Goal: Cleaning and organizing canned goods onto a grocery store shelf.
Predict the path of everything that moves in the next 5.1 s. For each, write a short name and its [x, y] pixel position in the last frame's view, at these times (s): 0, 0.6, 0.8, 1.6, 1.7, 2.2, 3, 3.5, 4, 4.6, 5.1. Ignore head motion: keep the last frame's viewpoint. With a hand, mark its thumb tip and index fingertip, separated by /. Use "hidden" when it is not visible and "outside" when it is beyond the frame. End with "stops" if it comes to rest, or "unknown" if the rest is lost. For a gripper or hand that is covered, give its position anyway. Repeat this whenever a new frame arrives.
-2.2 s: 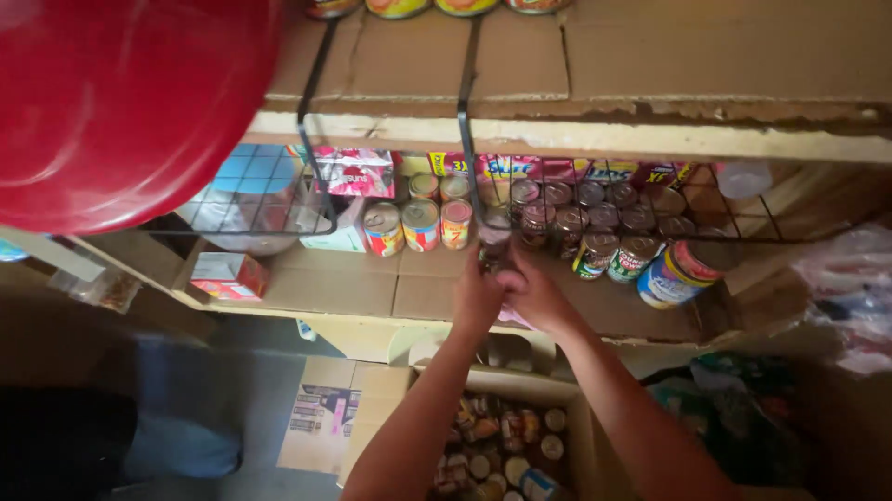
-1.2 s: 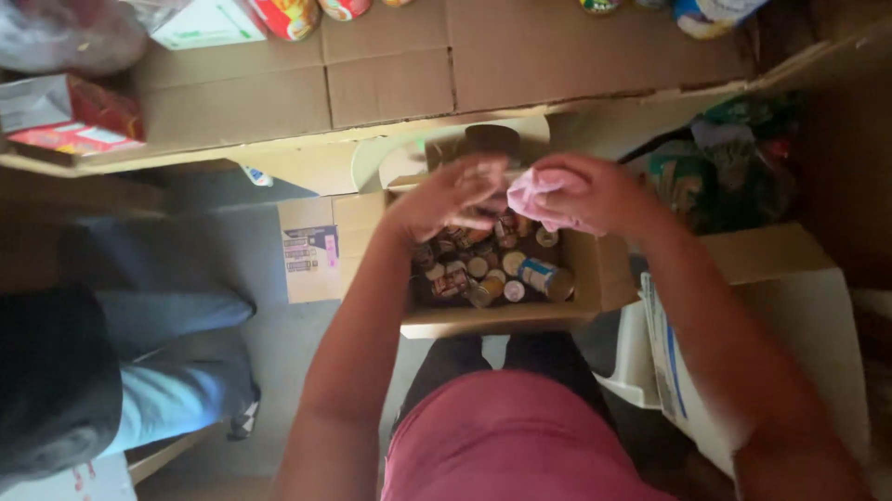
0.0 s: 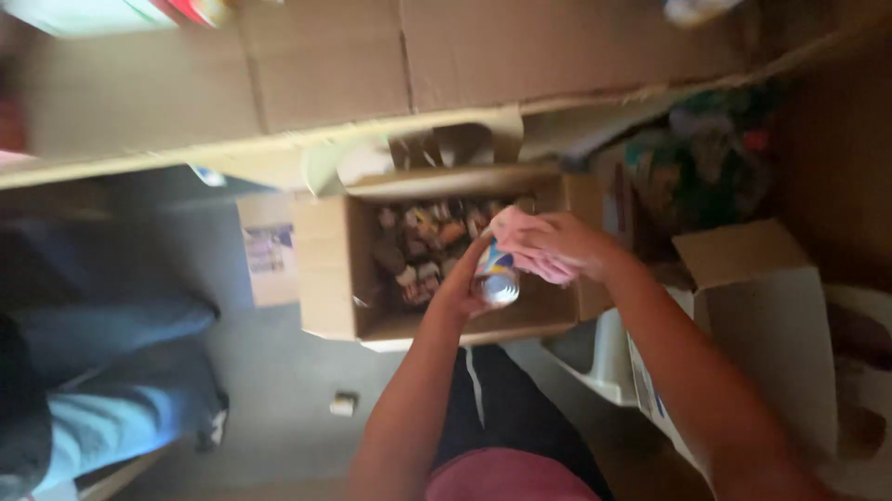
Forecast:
pink cloth: [530, 242] [573, 385] [676, 405] [719, 123] [692, 96] [684, 108] [523, 255] [490, 252] [506, 282] [615, 389] [650, 416]
large blue can: [498, 274] outside outside outside outside outside outside stops
red sardine can: hidden hidden hidden hidden hidden hidden hidden [491, 292] [480, 307] [548, 305] [524, 258]
left hand: [488, 239]/[510, 249] outside/[597, 396] outside/[626, 452] [756, 73]/outside [770, 35]/outside [692, 54]/outside [494, 262]/[478, 247] [491, 258]/[489, 258] [444, 286]/[482, 300] [550, 381]/[570, 355] [538, 375]/[579, 350]
right hand: [523, 235]/[516, 243] [608, 394]/[583, 344] [688, 432]/[662, 368] [712, 127]/[722, 72] [685, 85]/[696, 47] [666, 105]/[700, 50] [513, 248]/[511, 243] [486, 239]/[487, 246] [497, 272]/[488, 263] [592, 404]/[612, 357] [636, 427]/[656, 404]

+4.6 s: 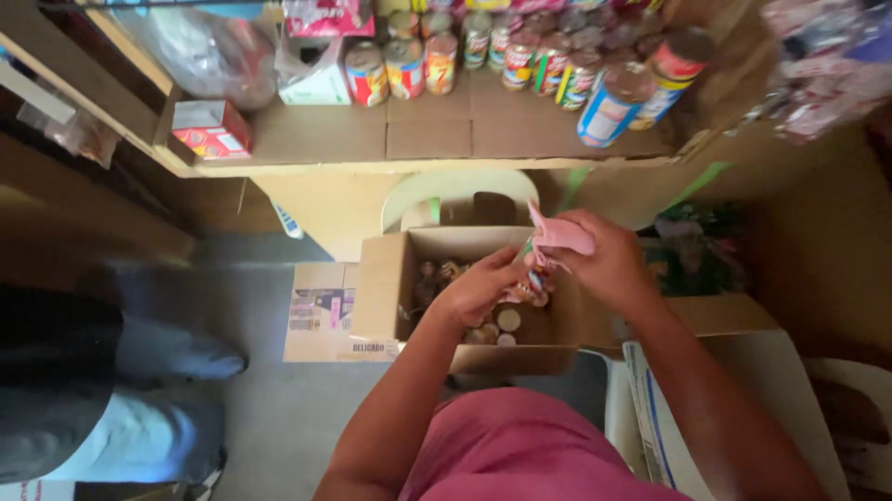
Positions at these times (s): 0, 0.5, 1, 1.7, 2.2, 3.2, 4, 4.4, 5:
pink cloth: [560, 237] [581, 251] [561, 173] [498, 84] [511, 79] [464, 274] [509, 204] [551, 182] [550, 204]
red sardine can: [534, 271] [519, 228] [514, 161] [481, 59] stops
green sardine can: hidden hidden hidden hidden hidden hidden [502, 234] [528, 207] [518, 174]
left hand: [526, 254]/[541, 254] [518, 232]/[544, 236] [529, 170]/[511, 133] [470, 76]/[459, 50] [467, 72]/[463, 45] [458, 289]/[448, 294] [494, 195]/[508, 196] [546, 229]/[536, 175] [520, 160]/[510, 146]
right hand: [548, 246]/[557, 216] [576, 267]/[580, 234] [543, 186]/[548, 150] [484, 89]/[488, 57] [502, 77]/[507, 57] [457, 276]/[456, 280] [514, 220]/[515, 191] [554, 189]/[549, 164] [544, 221]/[555, 180]

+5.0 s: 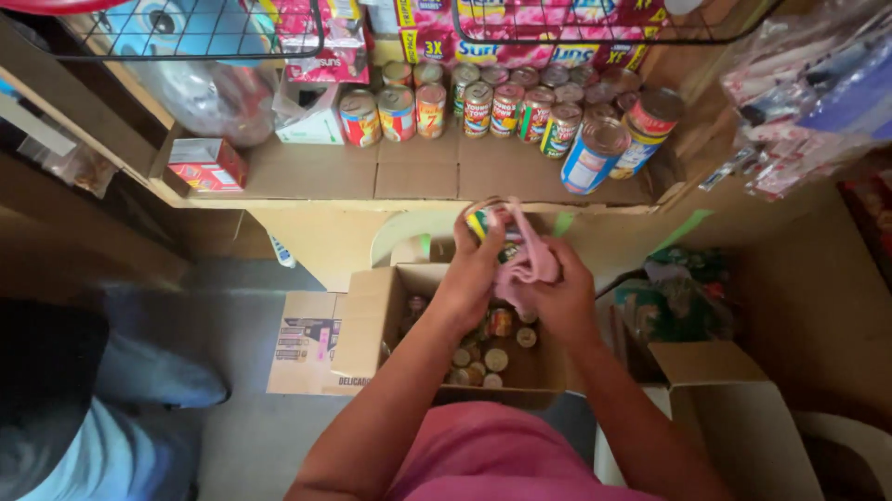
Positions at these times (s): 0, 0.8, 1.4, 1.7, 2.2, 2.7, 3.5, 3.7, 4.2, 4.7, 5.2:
pink cloth: [527, 262] [570, 255] [540, 257] [503, 231] [476, 158] [465, 147] [470, 144] [483, 158] [468, 296] [411, 330] [451, 305]
green sardine can: [495, 231] [530, 248] [503, 252] [463, 182] [461, 106] [458, 94] [453, 100] stops
left hand: [495, 218]/[488, 202] [517, 240]/[513, 208] [502, 232]/[510, 221] [486, 184]/[459, 157] [462, 121]/[444, 106] [453, 119]/[439, 93] [453, 146]/[447, 122] [470, 161]/[460, 136] [439, 288]/[431, 289] [422, 354]/[401, 354] [426, 331]/[415, 296]
right hand: [520, 278]/[533, 238] [569, 235]/[558, 230] [545, 236]/[535, 234] [490, 220]/[512, 184] [461, 129]/[467, 113] [453, 113]/[464, 115] [462, 121]/[467, 120] [477, 132]/[481, 129] [472, 290]/[472, 283] [410, 339]/[412, 321] [438, 308]/[434, 298]

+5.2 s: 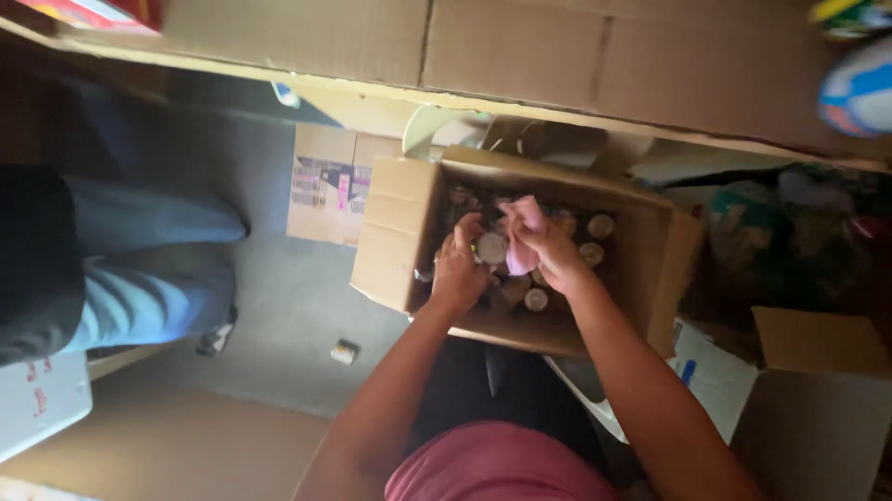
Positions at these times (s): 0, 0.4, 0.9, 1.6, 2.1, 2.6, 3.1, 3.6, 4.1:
pink cloth: [523, 232] [628, 259] [811, 285] [649, 60] [587, 240] [516, 237] [528, 235] [675, 256] [778, 324]
green sardine can: [491, 250] [571, 297] [756, 330] outside outside stops
red sardine can: hidden hidden hidden hidden hidden hidden [499, 266] [593, 247] [626, 193]
left hand: [483, 263]/[474, 217] [560, 282]/[534, 215] [688, 253]/[657, 182] outside [525, 212]/[531, 208] [495, 228]/[488, 230] [518, 254]/[510, 245] [617, 346]/[631, 290] [673, 369]/[681, 281]
right hand: [504, 240]/[498, 215] [609, 266]/[595, 233] [786, 279]/[826, 227] [633, 41]/outside [580, 239]/[583, 208] [510, 240]/[519, 226] [527, 230]/[520, 228] [666, 265]/[661, 237] [738, 339]/[746, 279]

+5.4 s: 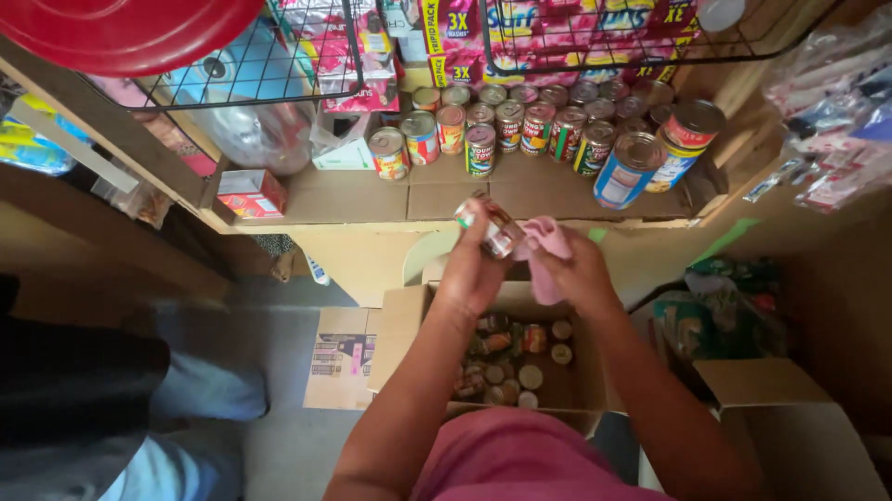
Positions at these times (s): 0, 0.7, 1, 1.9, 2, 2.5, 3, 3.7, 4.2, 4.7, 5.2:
pink cloth: [544, 253] [533, 177] [528, 187] [528, 344] [514, 342] [518, 352] [572, 299] [558, 263] [557, 177] [556, 173] [533, 347]
green sardine can: [479, 150] [479, 150] [476, 134] [504, 121] stops
red sardine can: [489, 227] [508, 106] [498, 113] [539, 116] stops
red sardine can: hidden hidden hidden hidden hidden [480, 340] [541, 297] [554, 217] [547, 115] [572, 115] [572, 115]
left hand: [472, 205]/[498, 202] [502, 171]/[486, 144] [486, 167]/[458, 138] [484, 343]/[486, 341] [485, 345]/[492, 345] [479, 345]/[485, 347] [525, 322]/[531, 303] [537, 248]/[529, 211] [535, 177]/[529, 134] [533, 170]/[529, 149] [485, 338]/[491, 343]
right hand: [536, 241]/[540, 225] [521, 171]/[532, 160] [519, 171]/[527, 159] [524, 336]/[526, 337] [518, 337]/[519, 338] [511, 336]/[508, 339] [554, 280]/[541, 282] [537, 248]/[544, 224] [538, 169]/[548, 152] [545, 160]/[549, 150] [525, 340]/[528, 338]

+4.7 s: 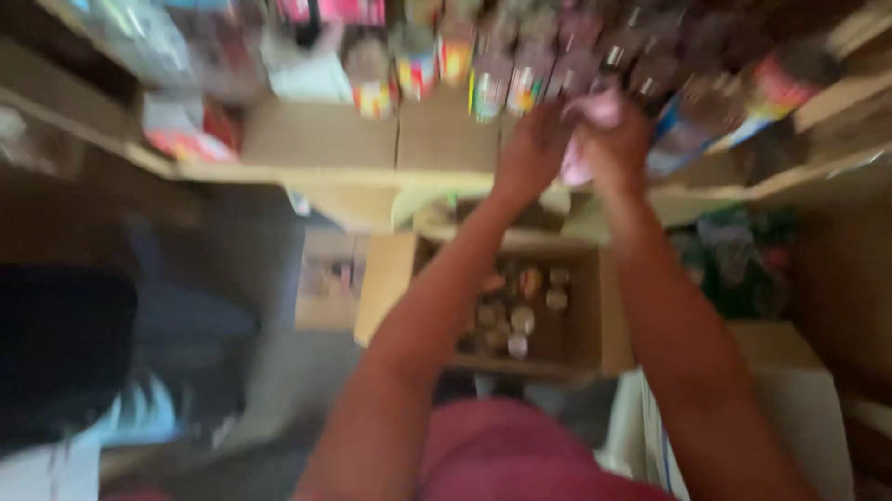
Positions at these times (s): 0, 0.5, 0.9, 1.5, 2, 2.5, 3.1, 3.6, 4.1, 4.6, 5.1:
pink cloth: [588, 134] [534, 305] [502, 315] [538, 280] [604, 285] [690, 290] [830, 305] outside hidden hidden hidden
green and orange juice can: hidden hidden hidden [506, 282] [575, 272] [664, 295] [703, 257] outside hidden hidden hidden
left hand: [560, 128]/[558, 99] [485, 292]/[490, 296] [481, 299]/[470, 297] [511, 279]/[501, 259] [580, 254]/[569, 221] [701, 264]/[680, 206] [681, 237]/[631, 189] outside unknown
right hand: [577, 116]/[584, 103] [527, 298]/[529, 294] [499, 302]/[510, 296] [527, 269]/[534, 263] [622, 243]/[574, 239] [717, 250]/[681, 212] [875, 273]/[838, 214] outside unknown

